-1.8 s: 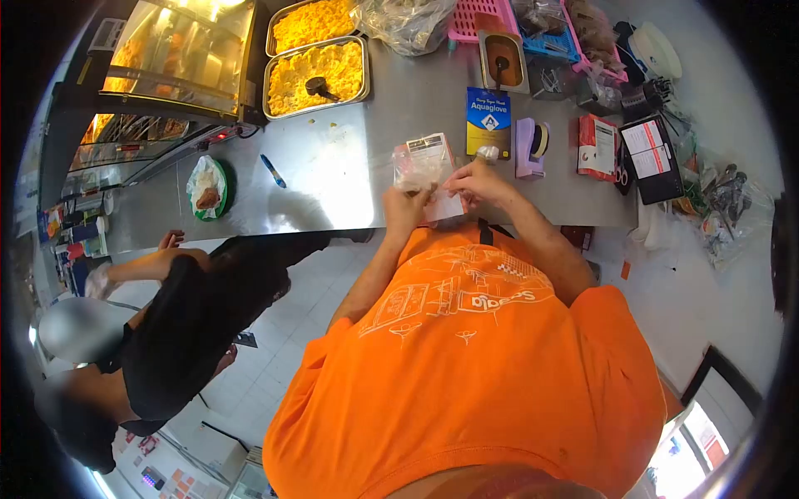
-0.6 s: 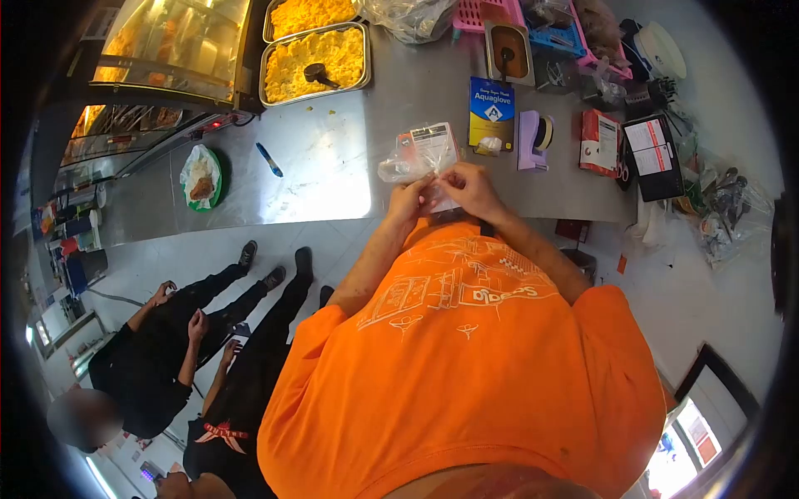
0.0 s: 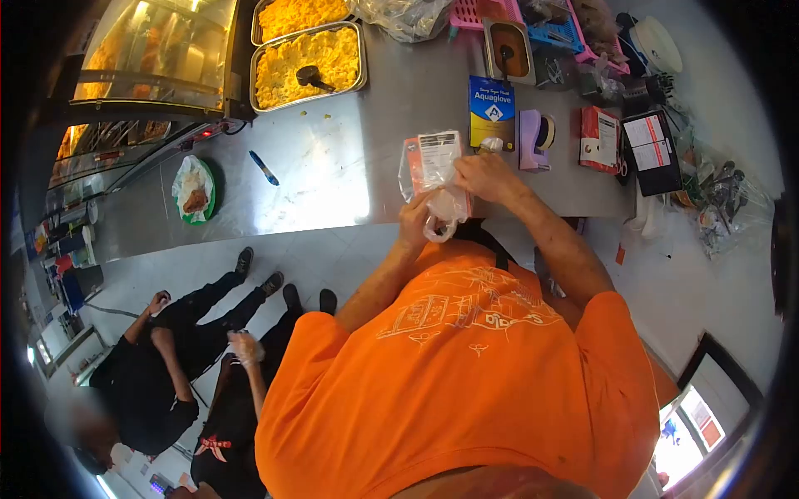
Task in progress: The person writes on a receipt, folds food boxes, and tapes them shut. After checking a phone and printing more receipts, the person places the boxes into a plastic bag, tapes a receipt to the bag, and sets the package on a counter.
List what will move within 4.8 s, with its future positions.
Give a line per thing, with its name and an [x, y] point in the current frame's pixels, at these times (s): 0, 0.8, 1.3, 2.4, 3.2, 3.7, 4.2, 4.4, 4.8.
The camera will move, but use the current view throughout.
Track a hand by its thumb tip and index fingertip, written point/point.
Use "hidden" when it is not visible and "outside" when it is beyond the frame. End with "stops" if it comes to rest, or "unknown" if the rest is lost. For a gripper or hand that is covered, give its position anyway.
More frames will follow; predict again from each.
food box in clear plastic bag: [433, 172] [427, 155] stops
long white printed receipt: hidden [575, 481] [575, 481] [548, 397] [519, 391] [515, 377] [538, 341] [549, 305] [547, 209]
left hand: [447, 214]/[440, 192] [565, 238]/[577, 209] [550, 420]/[560, 406] [554, 427]/[556, 421] [520, 429]/[522, 422] [528, 408]/[529, 401] [554, 373]/[555, 368] [568, 338]/[571, 333] [575, 188]/[581, 183]
right hand: [457, 176]/[465, 170] [612, 371]/[615, 368] [560, 485]/[561, 483] [544, 417]/[540, 411] [549, 429]/[551, 418] [544, 421]/[542, 414] [531, 410]/[529, 408] [551, 393]/[546, 390] [535, 288]/[527, 291]

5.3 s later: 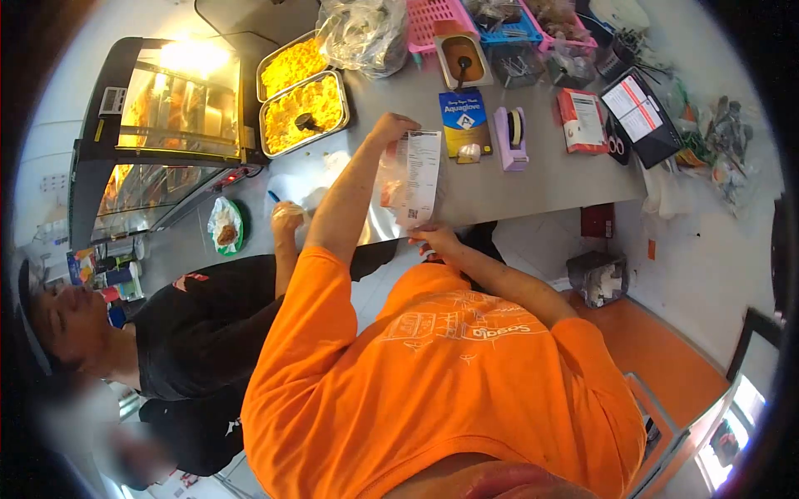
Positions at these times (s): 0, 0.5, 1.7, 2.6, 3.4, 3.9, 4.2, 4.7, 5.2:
food box in clear plastic bag: [398, 178] [398, 178] [416, 189] [563, 481] outside [599, 493] [595, 497] [592, 495] [622, 453]
long white printed receipt: [422, 178] [430, 170] [436, 173] [604, 383] hidden hidden hidden hidden [640, 377]
left hand: [418, 127]/[417, 128] [423, 106]/[421, 110] [382, 173]/[400, 166] [533, 494]/[574, 463] [600, 446]/[607, 440] unknown
right hand: [411, 230]/[412, 234] [421, 233]/[423, 240] [434, 232]/[439, 208] outside/[574, 492] outside/[610, 489] [585, 496]/[607, 471] outside/[603, 479] outside/[596, 483] [609, 478]/[624, 455]

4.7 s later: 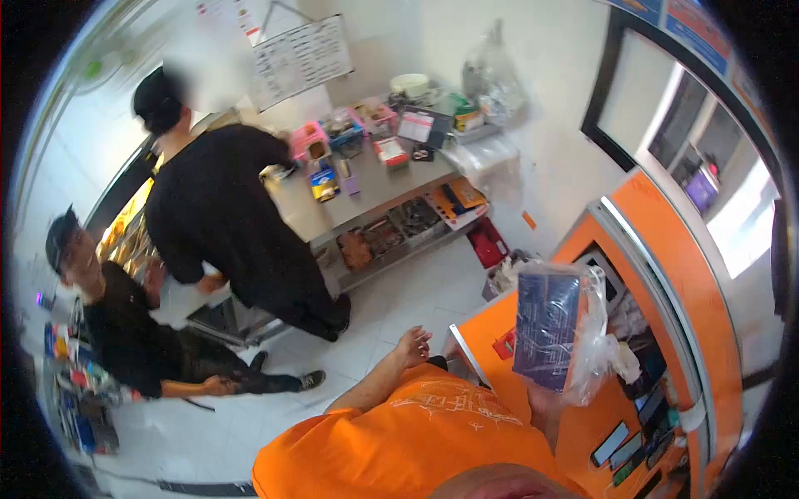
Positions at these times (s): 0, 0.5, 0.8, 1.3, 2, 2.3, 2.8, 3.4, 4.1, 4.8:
food box in clear plastic bag: [562, 329] [507, 248] [512, 175] [556, 159] [702, 228] [702, 220] [695, 230] [687, 196] [687, 202] [693, 179]
long white printed receipt: hidden [547, 224] [540, 169] [586, 155] [727, 227] [726, 226] [719, 242] [696, 190] [695, 195] [698, 175]
left hand: [421, 323]/[427, 323] [452, 221]/[459, 226] [466, 140]/[485, 149] [518, 116]/[552, 131] [646, 169]/[659, 164] [652, 185]/[669, 182] [652, 181]/[671, 186] [650, 184]/[671, 177] [646, 186]/[673, 180] [656, 181]/[674, 174]
right hand: [556, 356]/[559, 327] [529, 271]/[540, 261] [511, 184]/[526, 187] [567, 178]/[584, 191] [705, 244]/[706, 243] [710, 227]/[712, 230] [710, 232]/[712, 242] [733, 217]/[727, 221] [730, 226]/[722, 227] [708, 182]/[718, 192]

